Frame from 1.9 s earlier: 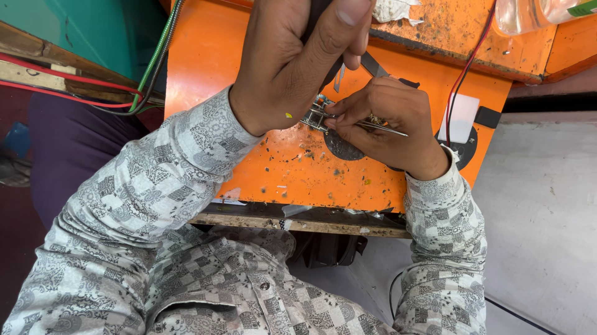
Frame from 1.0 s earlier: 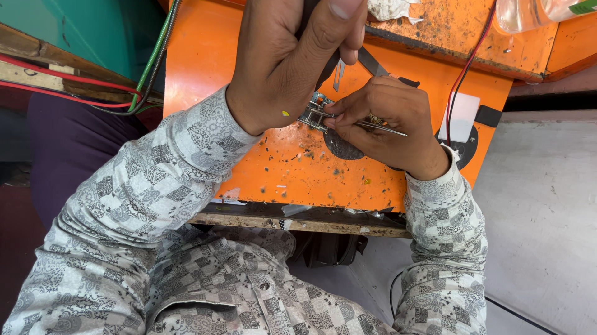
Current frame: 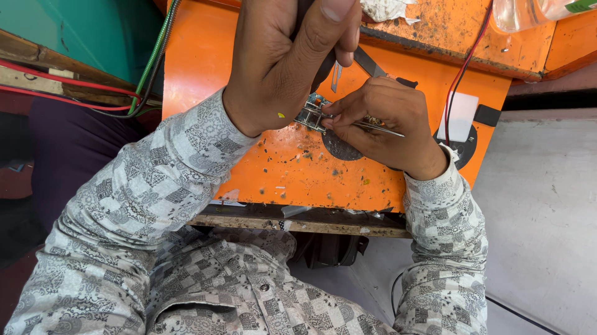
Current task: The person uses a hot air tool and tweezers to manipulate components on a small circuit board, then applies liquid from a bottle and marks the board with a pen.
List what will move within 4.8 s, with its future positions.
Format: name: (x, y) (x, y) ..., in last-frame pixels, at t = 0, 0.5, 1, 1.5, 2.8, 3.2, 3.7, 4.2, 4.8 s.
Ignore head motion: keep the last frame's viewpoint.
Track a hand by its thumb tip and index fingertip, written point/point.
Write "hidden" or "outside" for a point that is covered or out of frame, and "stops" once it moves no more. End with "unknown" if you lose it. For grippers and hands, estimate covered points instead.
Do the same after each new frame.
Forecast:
black hot air gun: (308, 19) (308, 18) outside outside outside outside outside outside outside
metal tweezers: (365, 125) (365, 124) (367, 151) (362, 149) (358, 147) (359, 147) (364, 143) (355, 143) (355, 143)
left hand: (325, 12)/(341, 45) (324, 14)/(340, 44) outside unknown
right hand: (328, 128)/(344, 125) (327, 127)/(345, 124) (320, 151)/(340, 149) (319, 153)/(339, 150) (315, 150)/(334, 146) (317, 148)/(332, 145) (320, 145)/(338, 142) (315, 147)/(332, 145) (314, 149)/(331, 144)

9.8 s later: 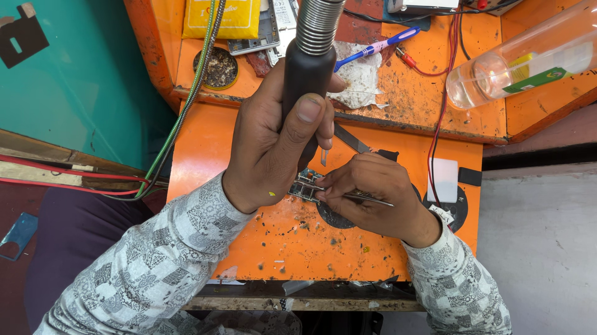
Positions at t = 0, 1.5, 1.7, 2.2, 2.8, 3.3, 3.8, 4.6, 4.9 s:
black hot air gun: (306, 84) (306, 80) (306, 88) (304, 97) (300, 91) (293, 82) stops
metal tweezers: (354, 195) (357, 192) (363, 198) (364, 202) (370, 191) (350, 191) stops
left hand: (312, 103)/(334, 90) (311, 97)/(332, 83) (314, 103)/(336, 85) (308, 112)/(331, 96) (306, 106)/(328, 92) (298, 93)/(320, 82) stops
right hand: (322, 200)/(337, 196) (326, 198)/(341, 193) (330, 202)/(346, 197) (332, 207)/(349, 204) (336, 193)/(348, 187) (324, 196)/(333, 190) (321, 196)/(329, 190) stops

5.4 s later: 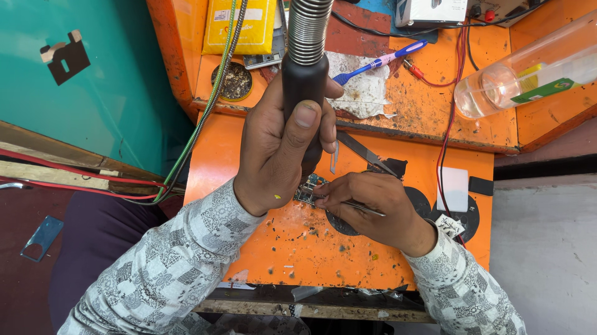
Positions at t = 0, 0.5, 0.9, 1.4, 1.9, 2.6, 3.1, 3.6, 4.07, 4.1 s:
black hot air gun: (304, 94) (302, 95) (304, 94) (311, 96) (316, 98) (315, 98) (309, 94) stops
metal tweezers: (351, 203) (350, 203) (359, 199) (360, 200) (369, 197) (367, 199) (357, 200) stops
left hand: (306, 105)/(330, 93) (305, 109)/(327, 95) (305, 108)/(329, 96) (313, 107)/(338, 98) (318, 113)/(342, 104) (318, 113)/(340, 103) (309, 108)/(333, 98) stops
right hand: (325, 209)/(332, 203) (325, 209)/(332, 202) (330, 203)/(341, 196) (330, 203)/(341, 198) (338, 197)/(349, 193) (336, 199)/(347, 196) (329, 205)/(340, 200) stops

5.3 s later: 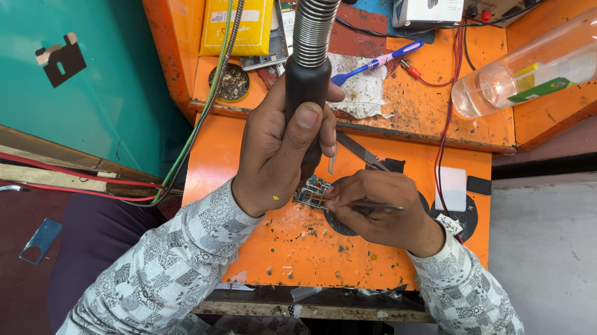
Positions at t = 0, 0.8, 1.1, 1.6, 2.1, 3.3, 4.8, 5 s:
black hot air gun: (306, 96) (316, 100) (311, 100) (309, 105) (310, 103) (314, 102) (319, 109) (326, 112)
metal tweezers: (361, 202) (379, 192) (378, 190) (375, 191) (371, 190) (367, 198) (401, 173) (407, 167)
left hand: (308, 108)/(333, 99) (319, 114)/(342, 104) (315, 114)/(337, 98) (315, 119)/(335, 99) (315, 118)/(335, 101) (317, 115)/(342, 106) (323, 123)/(346, 114) (327, 124)/(351, 118)
right hand: (332, 205)/(343, 201) (343, 191)/(355, 184) (347, 190)/(355, 184) (345, 192)/(353, 186) (341, 193)/(350, 187) (338, 203)/(348, 198) (376, 165)/(382, 157) (383, 155)/(392, 145)

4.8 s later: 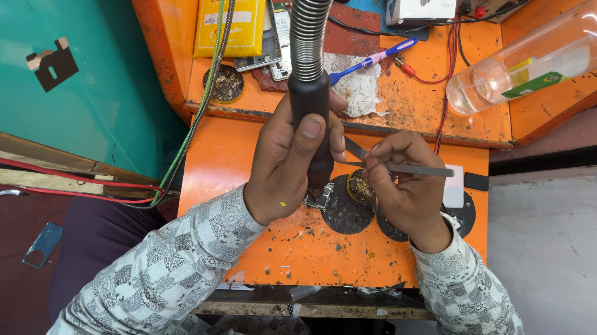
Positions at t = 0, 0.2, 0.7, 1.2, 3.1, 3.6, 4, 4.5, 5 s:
black hot air gun: (310, 107) (317, 110) (299, 135) (315, 183) hidden hidden hidden hidden hidden
metal tweezers: (396, 168) (402, 162) (375, 158) hidden (343, 184) (324, 168) (336, 155) (339, 147) (327, 158)
left hand: (314, 121)/(338, 111) (318, 122)/(343, 114) (325, 157)/(319, 113) (334, 211)/(356, 181) outside unknown
right hand: (371, 161)/(377, 153) (377, 151)/(386, 140) (363, 160)/(376, 135) (321, 283)/(344, 293) (414, 167)/(422, 169) (324, 174)/(333, 154) (346, 138)/(352, 139) (351, 124)/(356, 123) (354, 87)/(351, 58)

